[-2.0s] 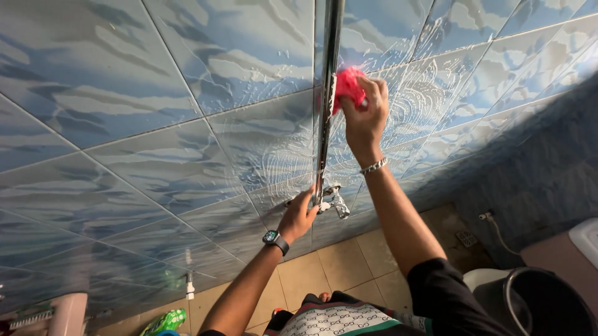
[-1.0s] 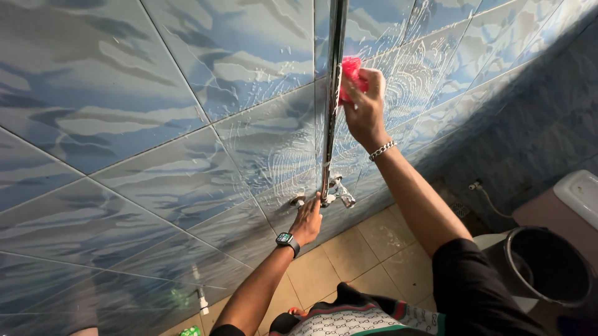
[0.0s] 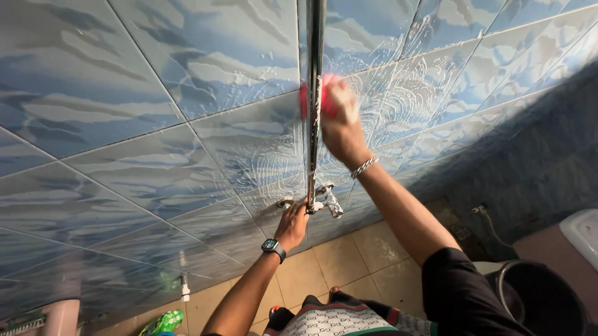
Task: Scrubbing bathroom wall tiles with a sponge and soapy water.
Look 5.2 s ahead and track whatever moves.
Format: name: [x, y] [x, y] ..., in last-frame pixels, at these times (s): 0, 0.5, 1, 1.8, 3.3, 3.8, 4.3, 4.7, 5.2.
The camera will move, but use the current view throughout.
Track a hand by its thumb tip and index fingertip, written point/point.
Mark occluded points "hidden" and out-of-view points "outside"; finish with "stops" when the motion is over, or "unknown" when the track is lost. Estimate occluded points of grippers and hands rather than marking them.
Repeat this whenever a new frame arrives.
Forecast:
pink mesh sponge: [322, 96] [366, 116] [357, 155] [366, 94] [398, 95] [376, 107] [348, 122] [375, 131] [413, 85]
right hand: [322, 108]/[314, 90] [360, 132]/[359, 125] [341, 160]/[361, 146] [358, 107]/[358, 91] [381, 109]/[393, 90] [367, 119]/[376, 98] [340, 140]/[339, 120] [370, 133]/[382, 123] [403, 99]/[420, 84]

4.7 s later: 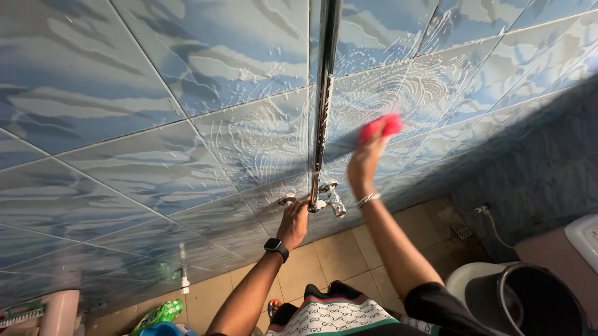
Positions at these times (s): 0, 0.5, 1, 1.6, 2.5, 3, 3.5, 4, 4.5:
pink mesh sponge: [381, 128] [422, 81] [382, 86] [368, 110] [410, 67] [378, 137] [403, 87] [391, 143] [455, 56]
right hand: [376, 130]/[388, 120] [411, 96]/[429, 81] [371, 108]/[371, 91] [359, 130]/[363, 107] [394, 96]/[405, 62] [365, 152]/[379, 129] [386, 106]/[401, 80] [373, 149]/[397, 134] [432, 79]/[442, 59]

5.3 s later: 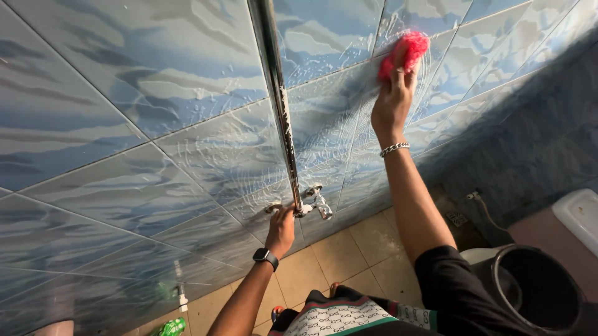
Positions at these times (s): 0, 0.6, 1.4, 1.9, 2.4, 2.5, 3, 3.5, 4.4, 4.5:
pink mesh sponge: [405, 55] [343, 159] [338, 168] [351, 171] [370, 131] [363, 111] [333, 152] [315, 157] [318, 147] [322, 127]
left hand: [292, 218]/[298, 205] [292, 219]/[295, 207] [291, 219]/[295, 204] [291, 217]/[296, 203] [292, 217]/[296, 205] [291, 218]/[295, 204] [291, 220]/[296, 204] [298, 216]/[294, 208] [300, 196]/[302, 193] [299, 196]/[303, 191]
right hand: [389, 81]/[396, 53] [333, 166]/[350, 150] [335, 167]/[332, 165] [354, 166]/[346, 168] [353, 139]/[373, 118] [356, 113]/[352, 107] [334, 167]/[330, 167] [314, 174]/[310, 172] [313, 168]/[305, 153] [313, 150]/[309, 129]

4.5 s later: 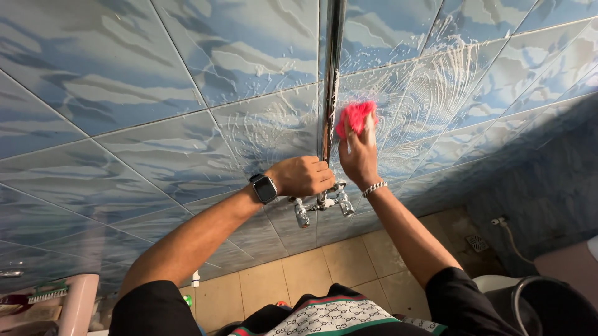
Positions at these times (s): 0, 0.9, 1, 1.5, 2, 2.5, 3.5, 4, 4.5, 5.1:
pink mesh sponge: [356, 119] [362, 106] [345, 115] [376, 108] [347, 129] [319, 139] [360, 92] [349, 131] [339, 116] [324, 159]
left hand: [324, 182]/[328, 178] [316, 176]/[320, 181] [314, 180]/[317, 186] [296, 174]/[294, 188] [328, 187]/[321, 187] [321, 184]/[315, 183] [325, 181]/[318, 181] [322, 188]/[314, 184] [316, 208]/[310, 203] [314, 208]/[313, 200]
right hand: [343, 141]/[343, 119] [349, 124]/[362, 100] [340, 137]/[336, 136] [361, 130]/[370, 102] [338, 151]/[338, 155] [330, 151]/[325, 154] [353, 118]/[347, 100] [344, 144]/[337, 133] [337, 127]/[343, 102] [312, 166]/[326, 148]

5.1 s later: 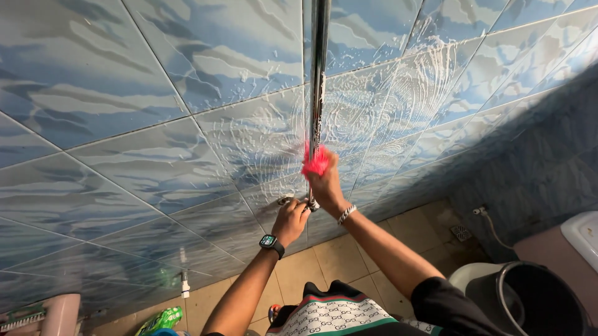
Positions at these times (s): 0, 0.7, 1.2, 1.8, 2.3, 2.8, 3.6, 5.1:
pink mesh sponge: [317, 161] [310, 186] [311, 133] [310, 183] [309, 127] [309, 184] [310, 171] [311, 122]
right hand: [305, 169]/[318, 150] [302, 187]/[309, 180] [302, 130]/[312, 128] [300, 182]/[307, 176] [297, 122]/[301, 117] [303, 180]/[304, 178] [304, 168]/[303, 166] [301, 117]/[296, 112]

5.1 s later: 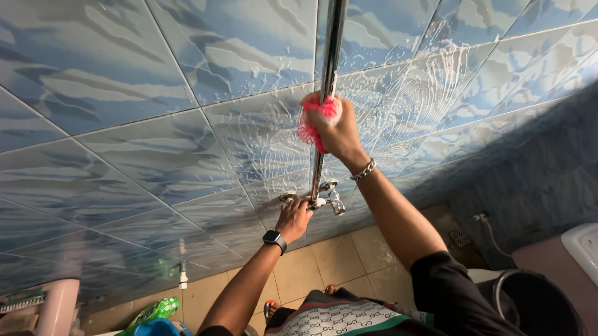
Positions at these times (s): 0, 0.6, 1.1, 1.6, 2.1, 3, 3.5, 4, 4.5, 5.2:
pink mesh sponge: [319, 119] [313, 171] [314, 186] [314, 193] [318, 178] [318, 144] [316, 175] [312, 197] [319, 159] [317, 170]
right hand: [309, 114]/[305, 108] [308, 167]/[304, 161] [307, 184]/[306, 181] [309, 189]/[308, 186] [309, 176]/[303, 174] [308, 136]/[312, 136] [306, 170]/[309, 169] [306, 193]/[309, 189] [312, 156]/[310, 140] [314, 159]/[311, 158]

